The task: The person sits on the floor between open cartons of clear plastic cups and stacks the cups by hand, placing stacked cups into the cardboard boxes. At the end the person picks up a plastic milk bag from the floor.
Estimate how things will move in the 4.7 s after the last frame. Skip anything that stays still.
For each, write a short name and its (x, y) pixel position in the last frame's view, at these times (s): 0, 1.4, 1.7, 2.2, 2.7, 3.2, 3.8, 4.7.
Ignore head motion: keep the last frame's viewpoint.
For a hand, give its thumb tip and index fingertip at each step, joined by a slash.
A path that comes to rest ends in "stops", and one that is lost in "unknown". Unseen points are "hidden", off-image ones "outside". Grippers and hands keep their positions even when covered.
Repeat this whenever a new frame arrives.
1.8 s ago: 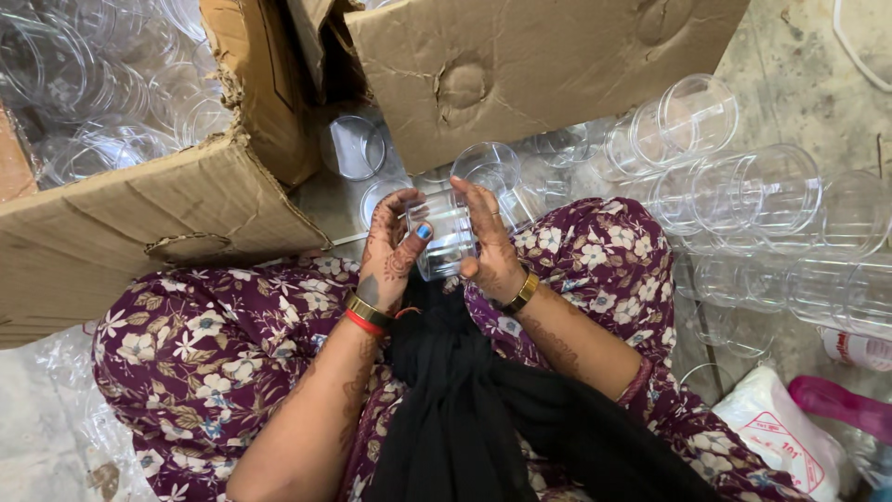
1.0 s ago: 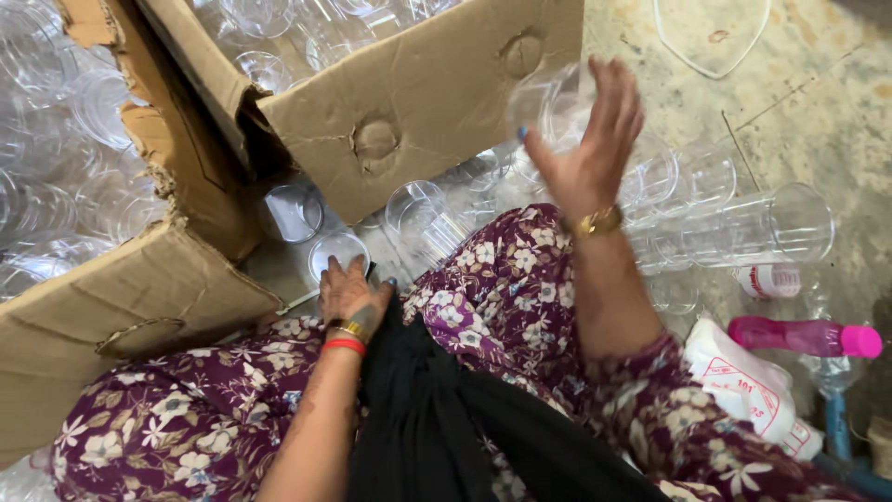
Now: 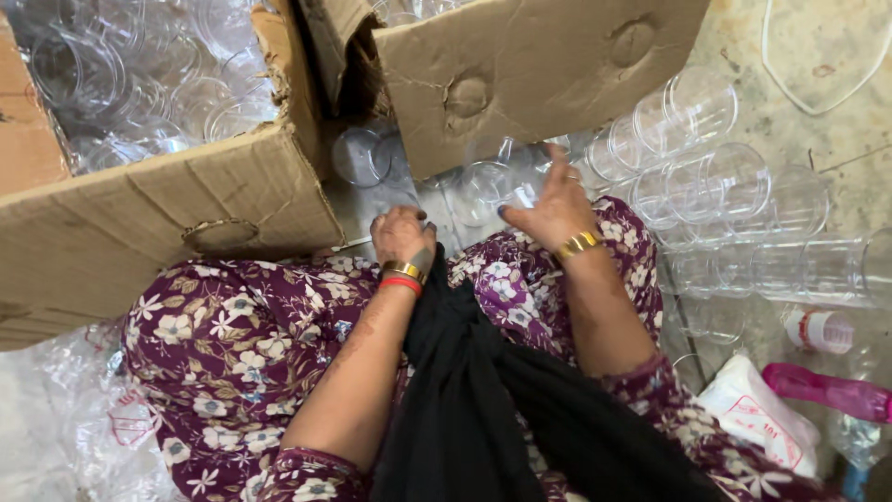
clear plastic cup: (392, 212) (369, 216) (347, 219) (423, 217) (459, 200) (458, 205) (460, 208) (434, 208)
clear plastic lid: (519, 181) (590, 182) (575, 178) (512, 201) (481, 196) (480, 196) (477, 196) (430, 208)
left hand: (428, 229)/(422, 220) (420, 238)/(391, 193) (386, 228)/(357, 190) (442, 214)/(405, 182) (468, 218)/(436, 174) (478, 224)/(443, 175) (485, 238)/(450, 174) (418, 194)/(402, 177)
right hand: (504, 213)/(558, 140) (655, 179)/(591, 151) (638, 171)/(576, 154) (537, 195)/(514, 150) (489, 205)/(480, 156) (495, 202)/(478, 161) (494, 200)/(472, 165) (469, 198)/(452, 174)

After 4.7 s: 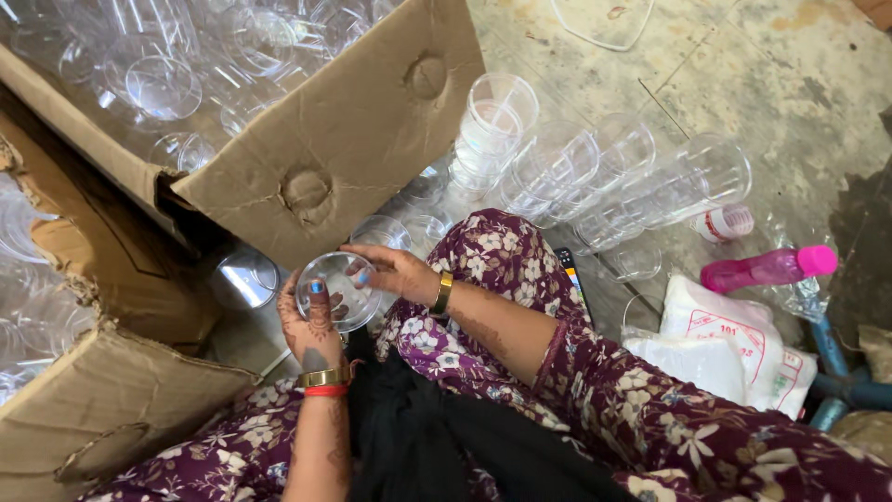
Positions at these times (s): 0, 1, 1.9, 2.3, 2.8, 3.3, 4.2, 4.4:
clear plastic cup: (339, 290) (571, 147) (565, 151) stops
clear plastic lid: (339, 290) (577, 135) hidden hidden hidden hidden hidden hidden
clear plastic cup: hidden hidden (317, 297) (309, 297) (300, 296) (296, 300) (322, 297) (323, 299)
clear plastic lid: (379, 240) (379, 240) (379, 240) (383, 257) (364, 285) (352, 258) stops
left hand: (317, 286)/(300, 275) (280, 290)/(288, 277) (358, 284)/(327, 271) (348, 301)/(305, 275) (334, 301)/(297, 273) (316, 300)/(303, 287) (335, 306)/(296, 278) (350, 314)/(308, 275)
right hand: (369, 264)/(344, 250) (507, 175)/(603, 141) (451, 226)/(456, 194) (383, 270)/(378, 267) (357, 303)/(349, 246) (358, 258)/(343, 216) (566, 282)/(578, 282) (570, 276)/(578, 279)

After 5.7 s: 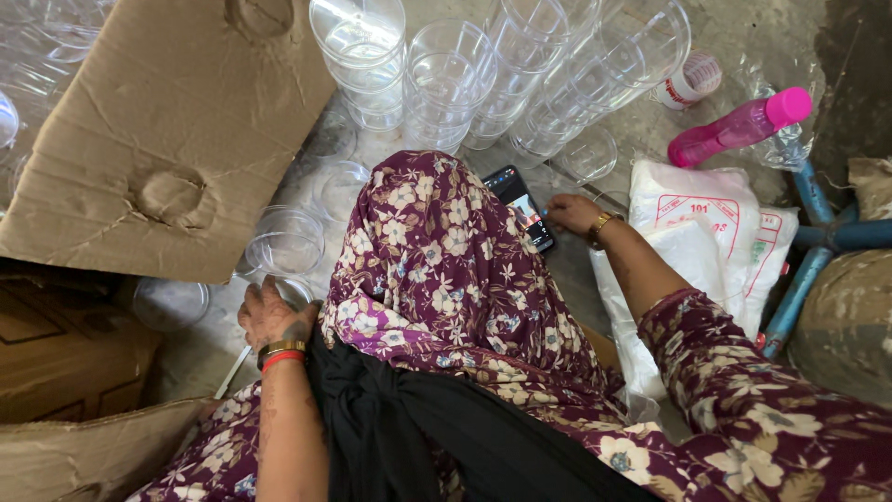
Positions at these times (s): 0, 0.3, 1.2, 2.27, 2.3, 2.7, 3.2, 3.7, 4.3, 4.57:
clear plastic cup: (286, 296) (279, 288) (286, 283) (270, 278) (270, 277) (276, 291) (278, 295) (441, 87) (462, 32) hidden
clear plastic lid: (286, 241) (286, 241) (303, 232) (298, 254) (297, 253) (290, 289) (283, 289) (451, 72) (476, 11) hidden
left hand: (319, 308)/(268, 275) (311, 299)/(255, 270) (333, 305)/(280, 252) (287, 291)/(237, 265) (288, 291)/(238, 266) (251, 296)/(248, 272) (253, 289)/(258, 276) (222, 303)/(222, 289) (250, 272)/(242, 266) (256, 262)/(230, 262)
right hand: (542, 212)/(541, 212) (549, 218)/(556, 215) (306, 256)/(262, 228) (298, 275)/(254, 229) (297, 275)/(253, 229) (284, 240)/(264, 246) (301, 333)/(232, 293) (420, 125)/(448, 37) (394, 110)/(420, 18) (341, 256)/(333, 230)

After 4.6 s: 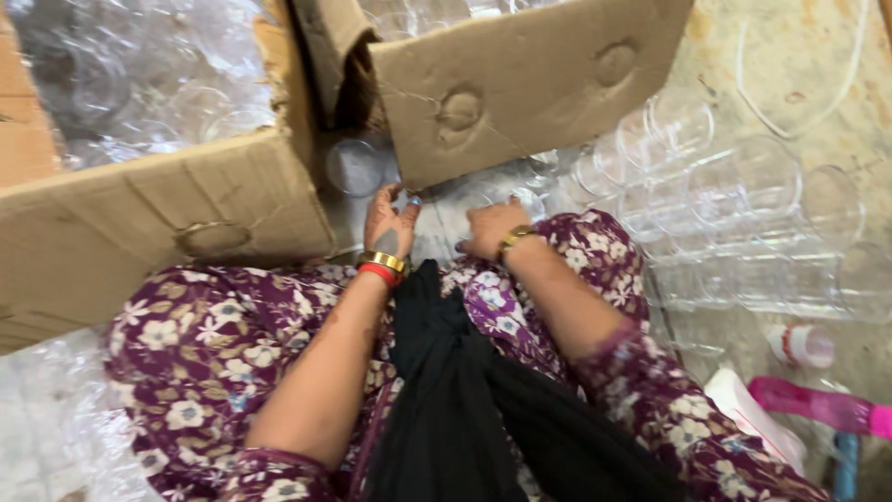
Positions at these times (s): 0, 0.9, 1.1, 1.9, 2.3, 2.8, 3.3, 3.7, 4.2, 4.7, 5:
clear plastic cup: (408, 216) (397, 178) (396, 177) (392, 190) (385, 196) (428, 216) (432, 210) (425, 201) (419, 204) (411, 215) (448, 215)
left hand: (419, 192)/(397, 177) (408, 177)/(366, 165) (409, 176)/(363, 164) (358, 177)/(351, 167) (362, 181)/(352, 165) (405, 201)/(400, 183) (427, 211)/(406, 183) (433, 208)/(394, 183) (386, 194)/(408, 195) (351, 191)/(379, 189) (379, 205)/(390, 179)
right hand: (466, 240)/(475, 219) (437, 247)/(440, 231) (433, 244)/(429, 243) (439, 227)/(435, 182) (452, 229)/(448, 185) (459, 236)/(448, 176) (462, 228)/(451, 170) (455, 206)/(444, 169) (420, 235)/(430, 172) (432, 226)/(424, 182) (455, 224)/(458, 189)

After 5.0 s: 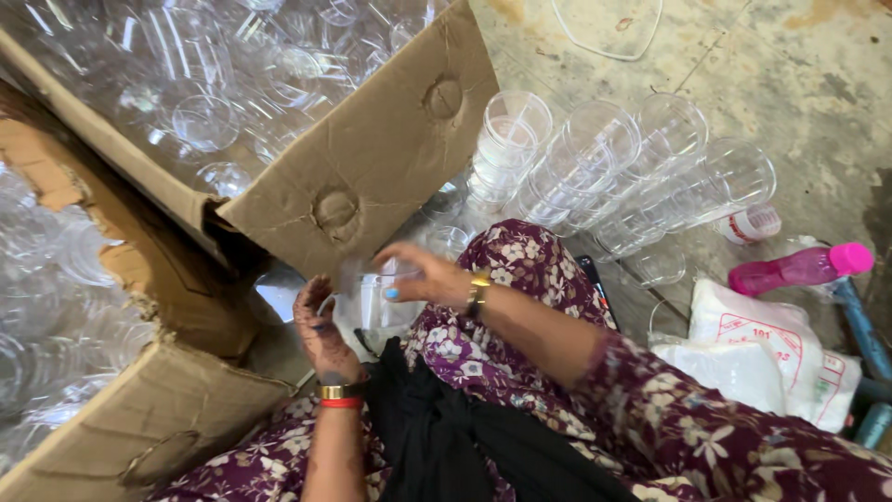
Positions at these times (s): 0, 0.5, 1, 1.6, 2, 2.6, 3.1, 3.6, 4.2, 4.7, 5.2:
clear plastic cup: (376, 296) (559, 87) (528, 85) stops
clear plastic cup: (283, 296) (283, 296) (283, 296) (316, 312) (322, 316) (372, 329) (366, 300) (369, 308) (397, 309) (643, 283) (674, 265)
left hand: (313, 319)/(317, 285) (286, 303)/(297, 283) (370, 306)/(333, 295) (364, 314)/(334, 307) (362, 319)/(320, 281) (383, 343)/(337, 304) (393, 326)/(340, 293) (356, 307)/(348, 297) (378, 311)/(351, 293) (296, 349)/(273, 331) (309, 346)/(275, 330)
right hand: (389, 297)/(379, 261) (502, 123)/(549, 62) (429, 244)/(445, 228) (395, 267)/(386, 265) (404, 302)/(388, 251) (409, 299)/(375, 271) (401, 290)/(374, 264) (392, 261)/(368, 285) (420, 297)/(416, 262) (674, 281)/(659, 278) (699, 252)/(678, 270)

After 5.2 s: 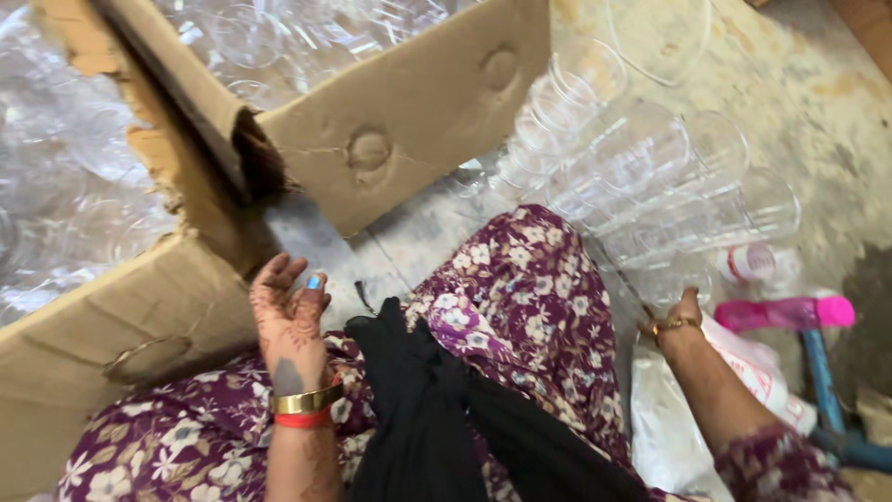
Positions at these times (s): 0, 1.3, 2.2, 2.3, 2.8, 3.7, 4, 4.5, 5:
bunch of clear plastic cups: hidden hidden hidden hidden outside (66, 240) (61, 233) (122, 253) (395, 273)
left hand: (317, 282)/(283, 259) (376, 251)/(357, 236) (292, 271)/(278, 257) (294, 272)/(274, 256) outside (73, 274)/(83, 255) (42, 237)/(41, 234) (89, 226)/(47, 207) (373, 254)/(366, 247)
right hand: (694, 277)/(668, 292) (401, 236)/(396, 231) (378, 284)/(372, 255) (375, 275)/(372, 259) (374, 273)/(375, 262) (371, 266)/(377, 261) (370, 267)/(375, 260) (367, 264)/(370, 256) (418, 261)/(393, 238)

